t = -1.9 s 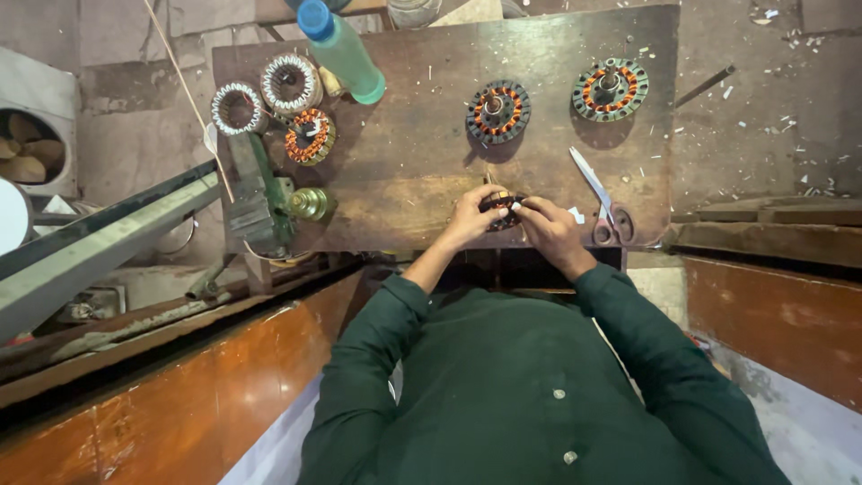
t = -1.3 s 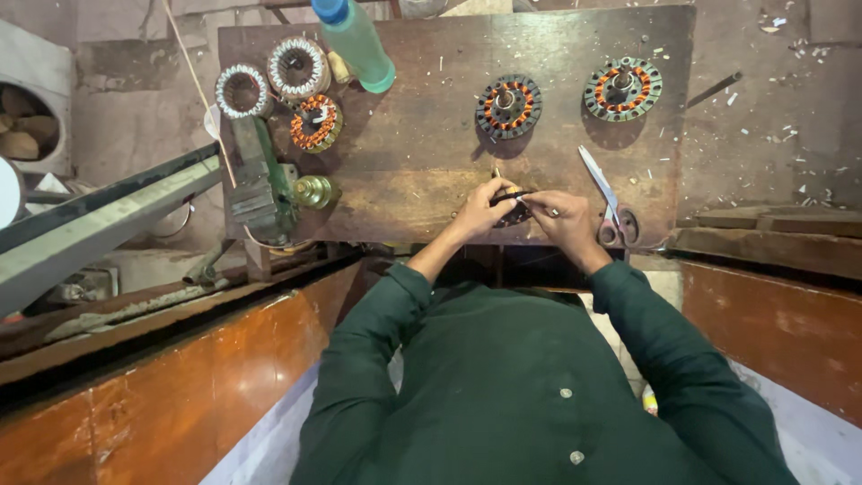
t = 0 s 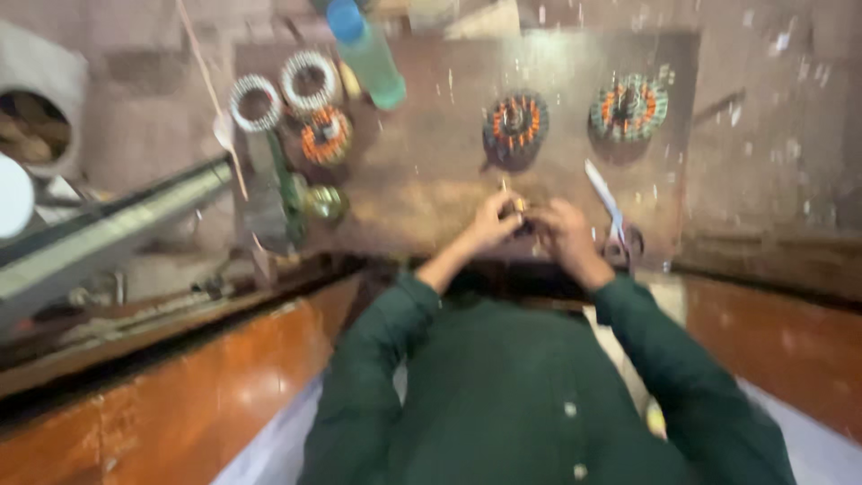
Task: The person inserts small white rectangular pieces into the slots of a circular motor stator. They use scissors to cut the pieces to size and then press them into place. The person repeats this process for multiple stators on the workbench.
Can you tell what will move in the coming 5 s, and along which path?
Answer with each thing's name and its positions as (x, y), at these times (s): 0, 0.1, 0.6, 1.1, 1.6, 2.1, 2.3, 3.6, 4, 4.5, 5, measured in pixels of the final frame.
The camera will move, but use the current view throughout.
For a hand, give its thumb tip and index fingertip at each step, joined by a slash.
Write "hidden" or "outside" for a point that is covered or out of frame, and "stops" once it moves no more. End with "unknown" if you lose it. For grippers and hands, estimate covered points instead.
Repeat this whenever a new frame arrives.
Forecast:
black stator with copper windings and shaft: (520, 217) (517, 216) (512, 221) (513, 216) (521, 219) (528, 236) (528, 240) (513, 219) (512, 235) (505, 242) (535, 227)
scissors with reddish handles: (616, 221) (616, 221) (616, 221) (616, 221) (616, 221) (616, 221) (616, 221) (616, 221) (616, 221) (601, 234) (553, 243)
small white insulation piece: hidden hidden hidden hidden hidden hidden hidden (533, 206) (514, 195) (517, 202) (529, 197)
left hand: (521, 216)/(524, 205) (519, 213)/(522, 198) (517, 212)/(524, 195) (522, 210)/(526, 194) (525, 230)/(529, 210) (524, 251)/(521, 232) (525, 254)/(521, 236) (528, 203)/(519, 186) (514, 194)/(516, 182) (516, 200)/(513, 188) (528, 203)/(529, 195)
right hand: (539, 228)/(526, 214) (531, 219)/(524, 210) (529, 217)/(523, 208) (530, 218)/(529, 208) (538, 225)/(547, 201) (541, 249)/(541, 231) (542, 252)/(542, 235) (531, 220)/(543, 211) (530, 209)/(537, 190) (559, 235)/(572, 202) (525, 280)/(544, 225)

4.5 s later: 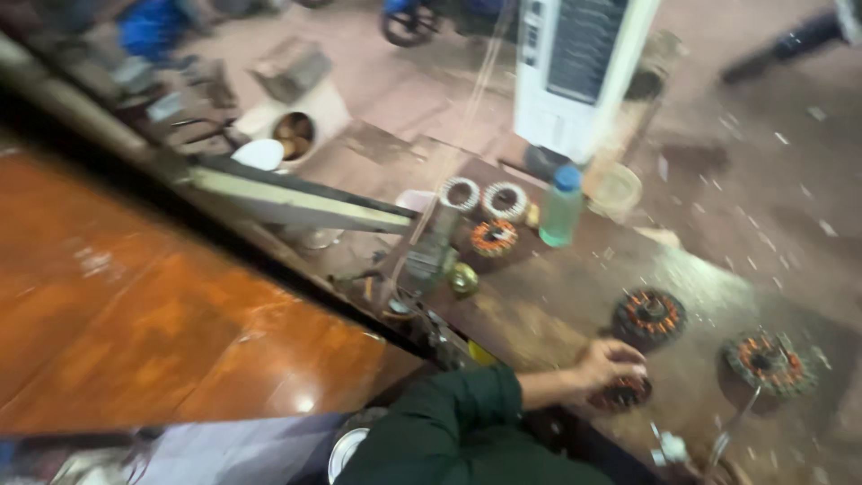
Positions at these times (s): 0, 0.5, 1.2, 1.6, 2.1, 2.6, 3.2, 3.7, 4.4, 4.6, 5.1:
black stator with copper windings and shaft: (621, 389) (658, 392) (658, 392) (658, 392) (645, 384) (644, 388) (647, 388) (654, 382) (661, 385) (670, 365) (652, 382)
scissors with reddish handles: (721, 445) (664, 416) (676, 424) (699, 425) (754, 425) stops
small white insulation piece: (640, 369) (652, 373) (658, 388) (659, 387) (662, 392) (666, 388) (668, 391) (664, 386) (662, 391) stops
left hand: (641, 366)/(642, 356) (649, 377)/(653, 372) (652, 391)/(660, 386) (653, 388)/(658, 383) (656, 384)/(661, 379) (661, 383)/(664, 377) (663, 387)/(664, 384) (661, 382)/(666, 361) (662, 391)/(665, 363) (663, 397)/(650, 342) (631, 398)/(644, 380)
right hand: (671, 422)/(696, 402) (621, 440)/(662, 402) (628, 442)/(670, 401) (674, 443)/(712, 410) (666, 392)/(662, 384) (675, 389)/(667, 376) (675, 386)/(667, 378) (671, 387)/(676, 374) (668, 403)/(671, 385) (686, 403)/(694, 406) (662, 407)/(666, 398)

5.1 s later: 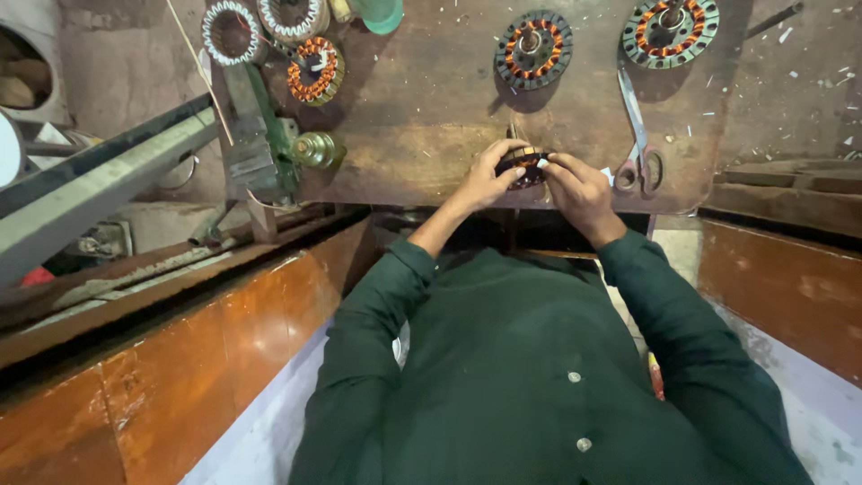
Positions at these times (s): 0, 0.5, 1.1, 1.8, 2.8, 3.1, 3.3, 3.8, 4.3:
left hand: (521, 171)/(525, 146) (528, 167)/(533, 152) (533, 166)/(534, 153) (534, 166)/(539, 149) (510, 172)/(513, 158) (523, 201)/(529, 186) (528, 197)/(531, 185) (525, 197)/(528, 180) (524, 192)/(530, 167)
right hand: (547, 172)/(546, 162) (550, 173)/(546, 166) (549, 169)/(545, 164) (544, 163)/(547, 155) (527, 177)/(535, 159) (544, 194)/(536, 181) (536, 200)/(536, 175) (541, 194)/(538, 171) (536, 183)/(533, 165)

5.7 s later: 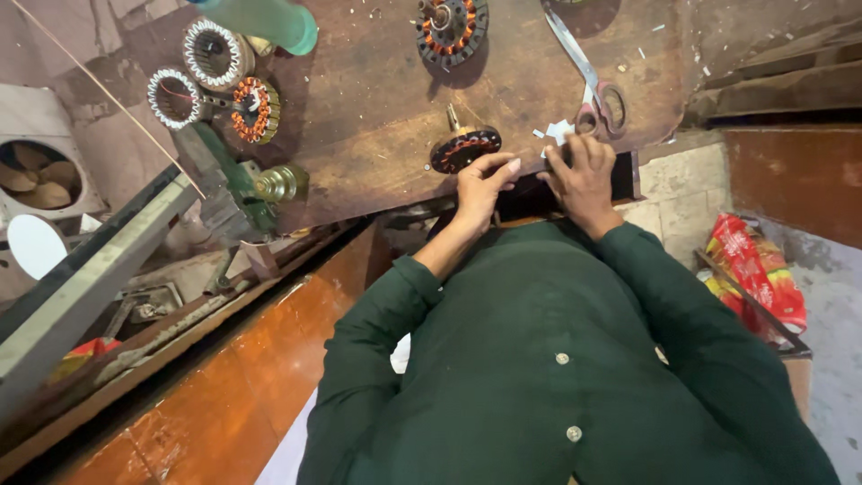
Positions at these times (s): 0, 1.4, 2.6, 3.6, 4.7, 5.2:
scissors with reddish handles: (591, 85) (591, 85) (551, 171) (609, 105) (605, 98) (605, 98)
small white insulation piece: (547, 152) (543, 157) (563, 142) (574, 160) (559, 163) (539, 165)
left hand: (513, 164)/(514, 158) (525, 158)/(532, 149) (525, 132)/(530, 125) (533, 152)/(535, 141) (537, 162)/(542, 150) (528, 155)/(531, 151)
right hand: (544, 175)/(548, 150) (542, 152)/(537, 150) (543, 212)/(550, 145) (579, 150)/(576, 131) (550, 154)/(545, 150) (542, 163)/(536, 147)

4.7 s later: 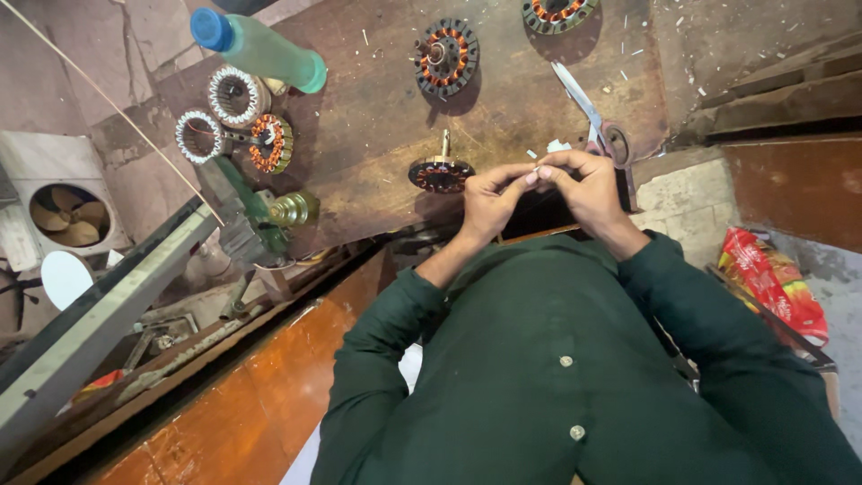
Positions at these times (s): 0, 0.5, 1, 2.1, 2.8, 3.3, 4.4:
black stator with copper windings and shaft: (442, 174) (442, 174) (444, 172) (466, 155) stops
small white insulation piece: (536, 170) (526, 171) (534, 140) (472, 156) (480, 145) hidden hidden
left hand: (531, 176)/(535, 165) (523, 171)/(525, 167) (443, 172)/(413, 147) (483, 154)/(481, 136) (480, 154)/(478, 140) (478, 150)/(476, 137) (485, 152)/(489, 131)
right hand: (544, 169)/(539, 165) (535, 178)/(529, 162) (549, 138)/(543, 133) (486, 157)/(478, 154) (492, 150)/(487, 141) stops

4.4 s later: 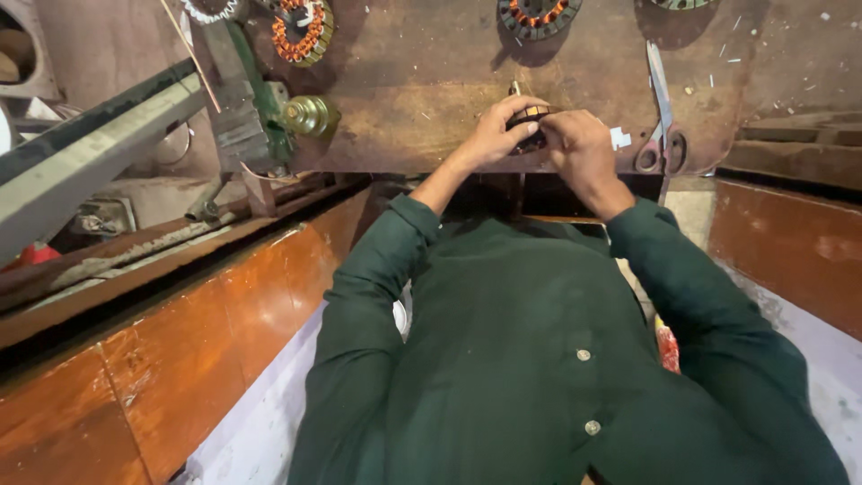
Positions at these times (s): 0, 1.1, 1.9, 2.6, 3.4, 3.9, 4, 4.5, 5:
black stator with copper windings and shaft: (529, 127) (535, 159) (536, 153) (536, 151) (531, 131) (522, 126) (521, 128) (523, 129) (528, 131)
small white insulation piece: (598, 125) (598, 125) (598, 125) (598, 125) (597, 127) (528, 132) (525, 132) (535, 128) (535, 124)
left hand: (534, 127)/(545, 105) (532, 178)/(535, 149) (533, 169)/(538, 145) (534, 166)/(538, 140) (528, 142)/(532, 110) (526, 136)/(531, 114) stops
right hand: (546, 128)/(545, 120) (548, 167)/(546, 143) (546, 164)/(545, 140) (549, 160)/(549, 132) (603, 122)/(606, 112) (541, 136)/(535, 131) (540, 136)/(532, 132) (545, 138)/(542, 133) (549, 130)/(545, 121)

